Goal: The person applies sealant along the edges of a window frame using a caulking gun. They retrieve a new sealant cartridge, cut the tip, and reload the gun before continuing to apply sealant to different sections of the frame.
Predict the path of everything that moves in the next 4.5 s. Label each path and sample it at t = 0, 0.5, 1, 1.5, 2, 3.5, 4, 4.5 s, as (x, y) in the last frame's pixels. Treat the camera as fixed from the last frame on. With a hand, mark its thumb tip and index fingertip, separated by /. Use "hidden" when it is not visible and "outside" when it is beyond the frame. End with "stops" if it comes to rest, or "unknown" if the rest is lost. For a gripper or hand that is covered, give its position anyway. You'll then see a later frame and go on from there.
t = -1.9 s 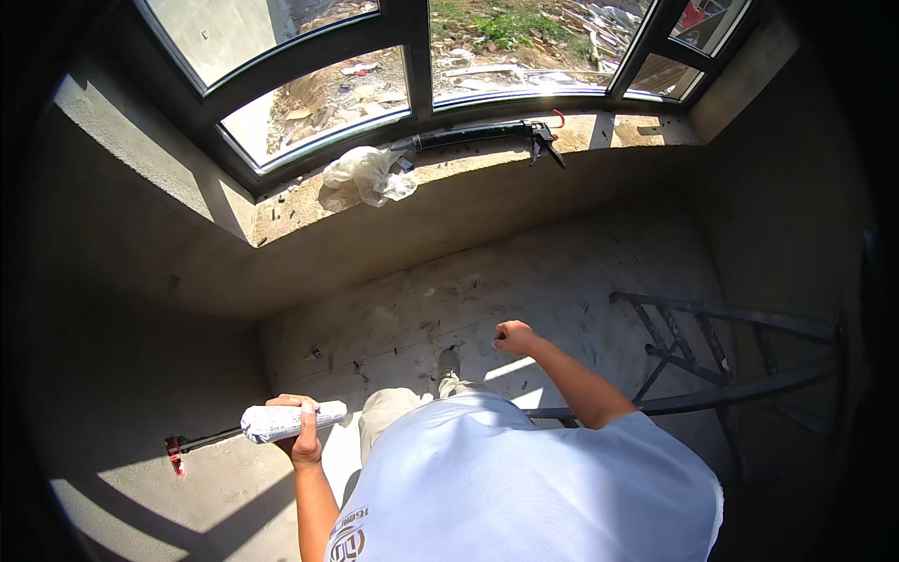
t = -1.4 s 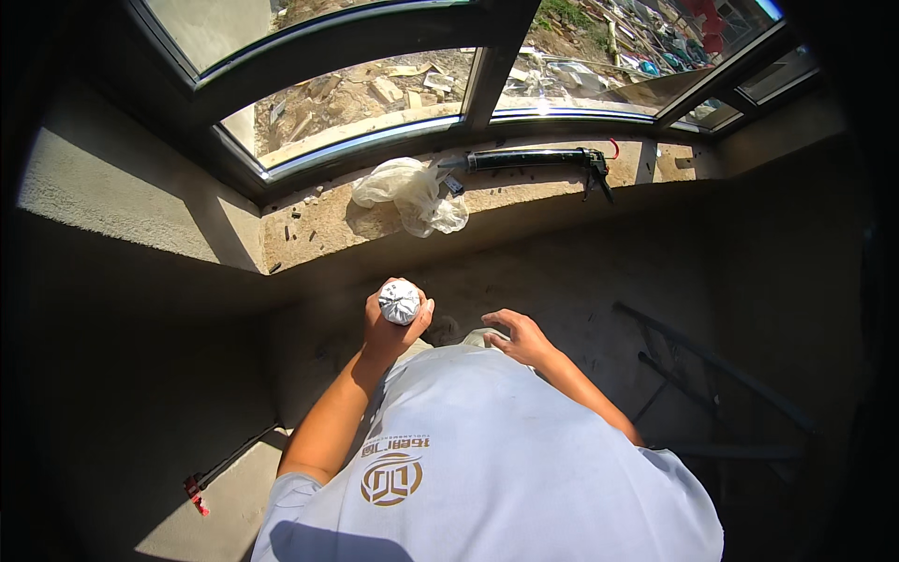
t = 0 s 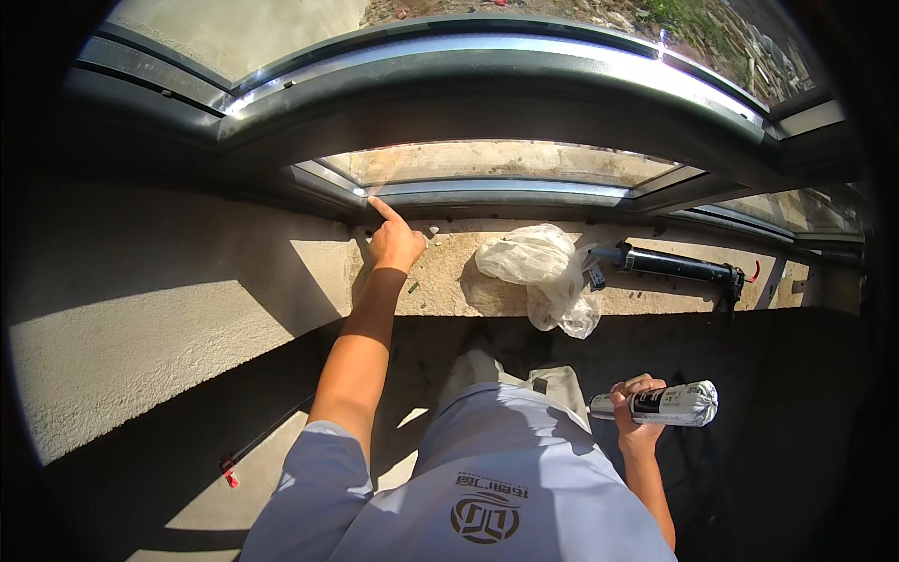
white foil sealant cartridge: (655, 405) (642, 410) (670, 407) (724, 396) (744, 387) (786, 290) (744, 239) (739, 228)
left hand: (418, 232)/(382, 195) (477, 241)/(437, 199) (564, 247)/(536, 205) (610, 253)/(593, 204) (620, 249)/(617, 202) (478, 336)/(471, 322) (456, 380)/(450, 370) (477, 365)/(472, 353)
right hand: (611, 399)/(635, 392) (604, 407)/(627, 403) (623, 410)/(647, 404) (675, 404)/(696, 396) (697, 398)/(716, 391) (747, 271)/(756, 271) (718, 220)/(724, 220) (713, 220)/(722, 217)

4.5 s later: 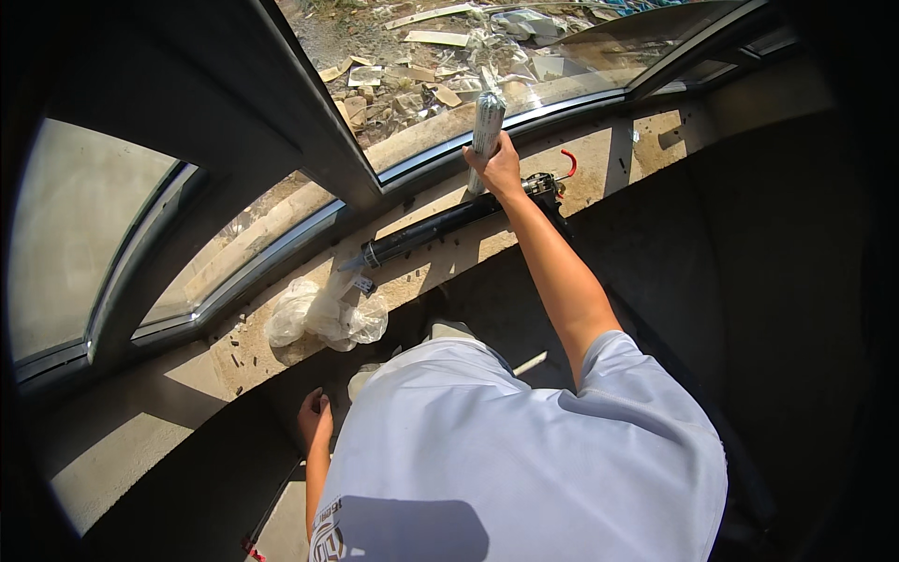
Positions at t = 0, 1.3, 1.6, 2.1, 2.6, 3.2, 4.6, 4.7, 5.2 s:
black caulking gun with red hook: (449, 221) (450, 223) (450, 244) (426, 346) (413, 393) (407, 408) (410, 422) (412, 422) (440, 420)
left hand: (324, 396)/(320, 388) (306, 341)/(303, 338) (308, 345)/(305, 338) (311, 352)/(334, 357) (330, 329)/(337, 328) (327, 328)/(336, 323) (320, 336)/(329, 329) (323, 336)/(328, 330) (312, 332)/(300, 321)
right hand: (465, 152)/(482, 140) (486, 221)/(468, 198) (494, 247)/(478, 222) (477, 361)/(461, 330) (451, 412)/(442, 382) (445, 438)/(445, 404) (445, 455)/(449, 436) (448, 456)/(453, 436) (467, 464)/(480, 441)

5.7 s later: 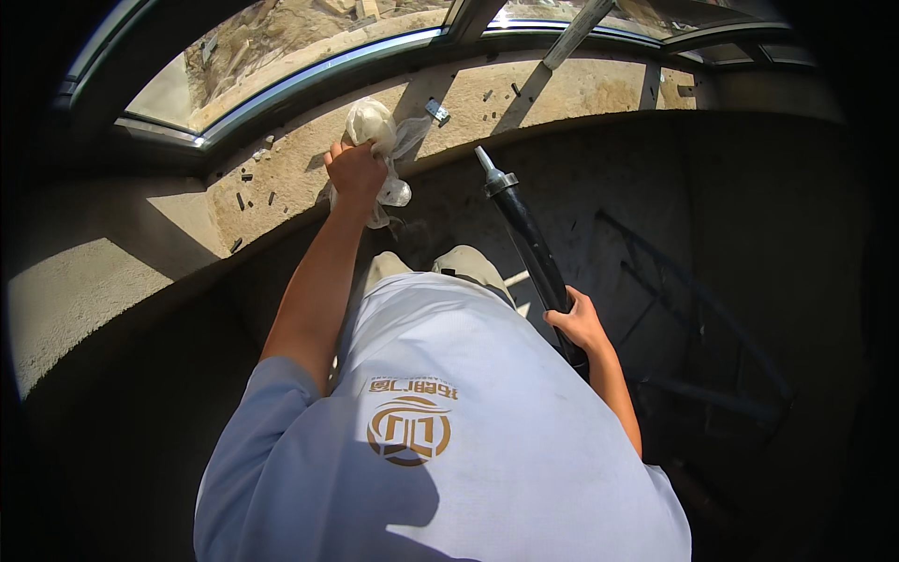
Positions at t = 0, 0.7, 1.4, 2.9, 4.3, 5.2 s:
black caulking gun with red hook: (539, 260) (531, 235) (495, 245) (538, 230) (511, 156) (354, 193)
crumpled white plastic bag: (378, 145) (288, 291) hidden hidden hidden hidden
left hand: (377, 157)/(369, 144) (272, 309)/(264, 304) (441, 237)/(450, 241) (387, 215)/(406, 200) (383, 290)/(401, 202) (222, 149)/(252, 142)
right hand: (551, 316)/(553, 299) (562, 276)/(558, 259) (526, 267)/(515, 228) (638, 266)/(597, 264) (615, 273)/(596, 252) (494, 325)/(474, 295)

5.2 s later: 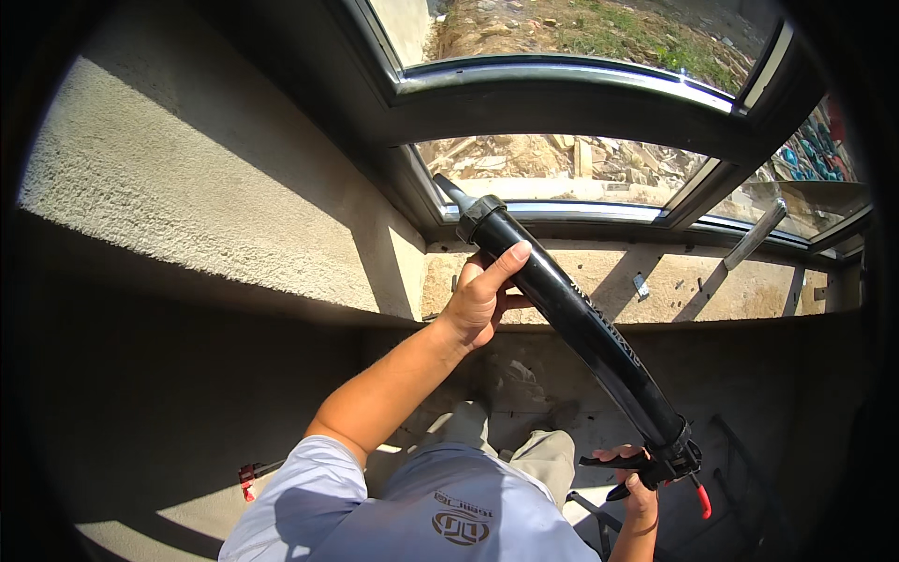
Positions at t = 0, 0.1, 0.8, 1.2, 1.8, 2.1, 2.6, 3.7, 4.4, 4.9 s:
black caulking gun with red hook: (593, 337) (575, 312) (538, 250) (531, 247) (540, 245) (542, 252) (541, 273) (542, 294) (530, 325) (495, 333)
left hand: (521, 247)/(533, 253) (510, 231)/(524, 239) (474, 188)/(497, 189) (479, 191)/(490, 192) (483, 189)/(497, 193) (486, 195)/(499, 203) (491, 215)/(501, 221) (495, 245)/(506, 250) (475, 231)/(492, 244) (464, 230)/(484, 240)
right hand: (632, 480)/(624, 452) (628, 462)/(615, 437) (604, 385)/(592, 367) (608, 391)/(580, 376) (632, 393)/(593, 389) (637, 404)/(594, 391) (625, 397)/(593, 402) (610, 391)/(588, 396) (553, 446)/(577, 405) (500, 442)/(534, 412)

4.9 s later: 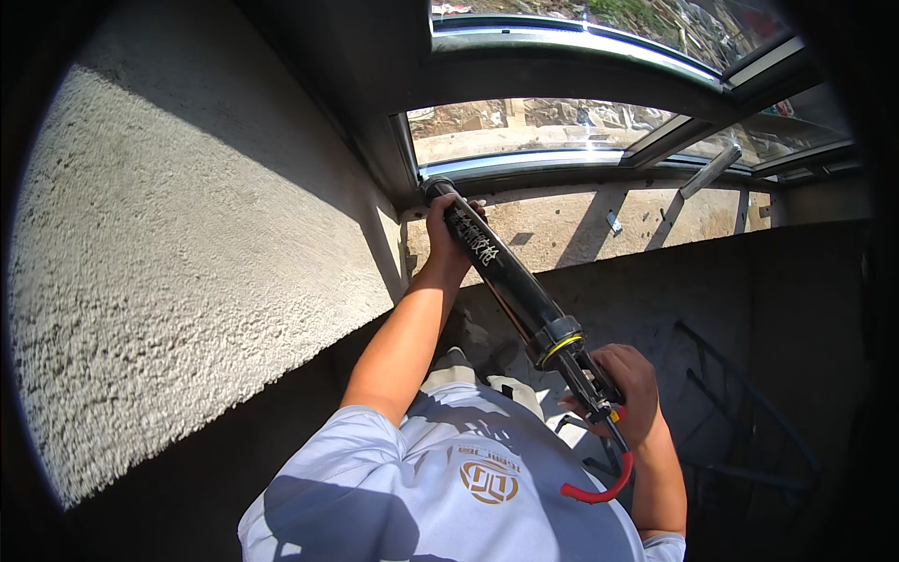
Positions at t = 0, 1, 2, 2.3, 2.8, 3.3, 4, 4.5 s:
black caulking gun with red hook: (523, 299) (607, 285) (679, 260) (688, 258) (692, 257) (645, 288) (602, 289) (620, 327)
left hand: (450, 195)/(470, 202) (540, 184)/(558, 195) (616, 178)/(623, 187) (625, 177)/(632, 186) (639, 179)/(636, 187) (630, 192)/(619, 197) (620, 198)/(610, 205) (635, 252)/(629, 252)
right hand: (568, 402)/(592, 367) (638, 387)/(670, 370) (707, 357)/(724, 343) (719, 351)/(732, 338) (737, 357)/(712, 351) (642, 385)/(635, 349) (562, 368)/(563, 358) (591, 426)/(583, 394)

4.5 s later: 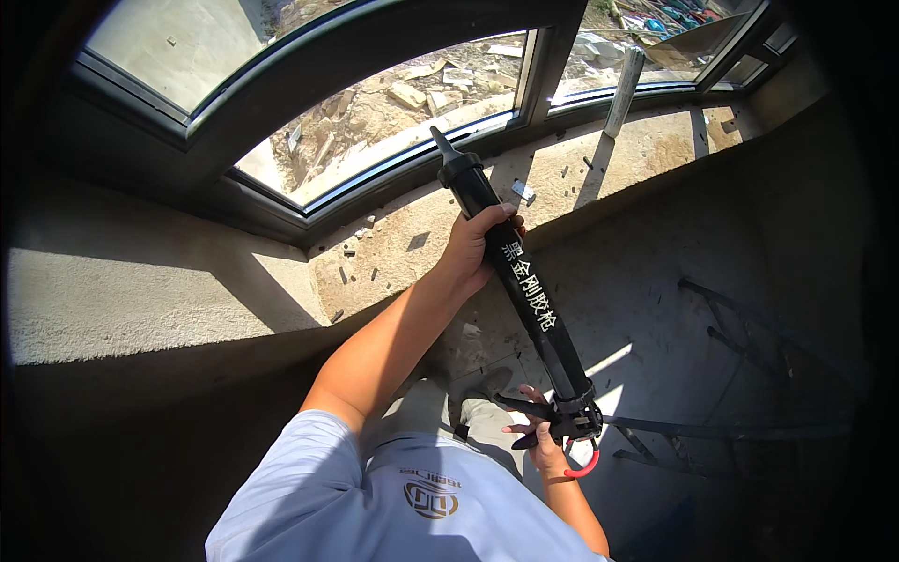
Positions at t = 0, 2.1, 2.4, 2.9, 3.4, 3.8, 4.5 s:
black caulking gun with red hook: (534, 302) (356, 236) (354, 240) (351, 240) (358, 238) (383, 231) (456, 197)
left hand: (508, 209)/(510, 212) (297, 211)/(324, 193) (298, 211)/(313, 185) (304, 211)/(317, 188) (326, 205)/(331, 185) (358, 184)/(370, 185) (455, 147)/(450, 144)
right hand: (540, 426)/(532, 390) (452, 321)/(436, 314) (450, 322)/(433, 311) (445, 320)/(427, 315) (438, 334)/(414, 328) (450, 331)/(426, 329) (500, 315)/(474, 315)

